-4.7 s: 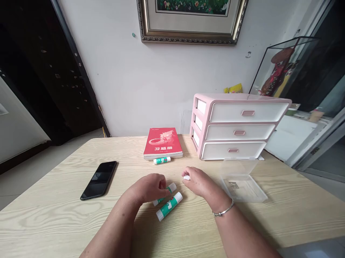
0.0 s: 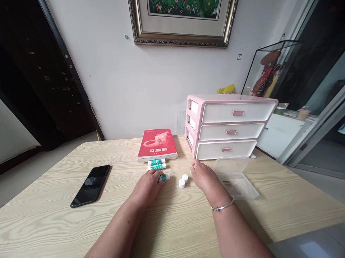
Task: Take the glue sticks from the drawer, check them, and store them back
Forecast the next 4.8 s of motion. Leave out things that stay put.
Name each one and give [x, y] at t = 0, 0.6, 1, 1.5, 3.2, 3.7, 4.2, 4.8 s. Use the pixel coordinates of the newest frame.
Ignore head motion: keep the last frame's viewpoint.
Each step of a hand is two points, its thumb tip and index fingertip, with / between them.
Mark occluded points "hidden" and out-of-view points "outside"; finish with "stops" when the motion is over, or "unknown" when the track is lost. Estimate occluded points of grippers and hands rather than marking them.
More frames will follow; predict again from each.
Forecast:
left hand: [162, 181]/[164, 176] [160, 173]/[162, 168] [131, 146]/[151, 178] [102, 136]/[121, 181] [79, 157]/[113, 199] [103, 145]/[122, 186] [147, 149]/[144, 171] [161, 180]/[163, 173]
right hand: [194, 167]/[192, 166] [188, 176]/[186, 173] [182, 144]/[175, 174] [182, 127]/[182, 164] [171, 147]/[176, 183] [180, 135]/[181, 173] [183, 144]/[188, 159] [192, 174]/[192, 178]

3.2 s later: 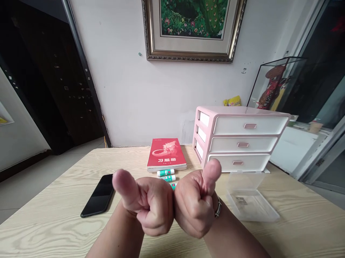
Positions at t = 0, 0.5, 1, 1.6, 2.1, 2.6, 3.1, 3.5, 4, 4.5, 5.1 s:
green and white glue stick: [171, 186] [171, 186] [171, 186] [171, 188] [171, 188] [177, 189] [180, 193] [179, 195] stops
white glue stick cap: hidden hidden [206, 202] [202, 197] [202, 195] [191, 181] [187, 186] [186, 190] stops
left hand: [115, 169]/[138, 213] [130, 157]/[144, 199] [163, 161]/[159, 182] [171, 192]/[173, 185] [175, 191]/[174, 184] [181, 190]/[182, 187] [184, 195]/[184, 193] [184, 198]/[183, 204] [185, 199]/[185, 203] [185, 198]/[185, 201] [183, 200]/[185, 194]
right hand: [190, 160]/[196, 198] [198, 148]/[201, 188] [198, 157]/[203, 173] [203, 188]/[204, 192] [201, 195]/[202, 194] [193, 183]/[190, 177] [191, 187]/[187, 180] [189, 192]/[184, 185] [188, 191]/[185, 187] [187, 191]/[184, 191] [185, 190]/[186, 194]

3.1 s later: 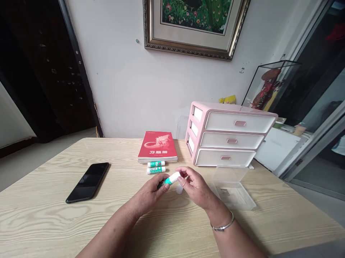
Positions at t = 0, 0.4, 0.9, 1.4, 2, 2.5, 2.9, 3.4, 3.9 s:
green and white glue stick: [167, 182] [166, 184] [166, 185] [167, 185] [167, 185] [165, 184] [153, 183] [163, 186] [207, 176]
white glue stick cap: [175, 176] [173, 180] [174, 182] [174, 181] [174, 181] [172, 180] [155, 177] [168, 176] [200, 173]
left hand: [171, 184]/[172, 183] [170, 187]/[169, 193] [172, 187]/[171, 192] [172, 187]/[171, 190] [169, 189]/[173, 184] [171, 184]/[169, 187] [156, 170]/[154, 189] [163, 174]/[168, 184] [162, 174]/[168, 170]
right hand: [179, 177]/[175, 171] [176, 181]/[172, 175] [175, 180]/[173, 177] [174, 180]/[172, 180] [173, 180]/[173, 184] [183, 172]/[177, 178] [180, 174]/[175, 180] [166, 187]/[164, 177] [204, 180]/[201, 169]

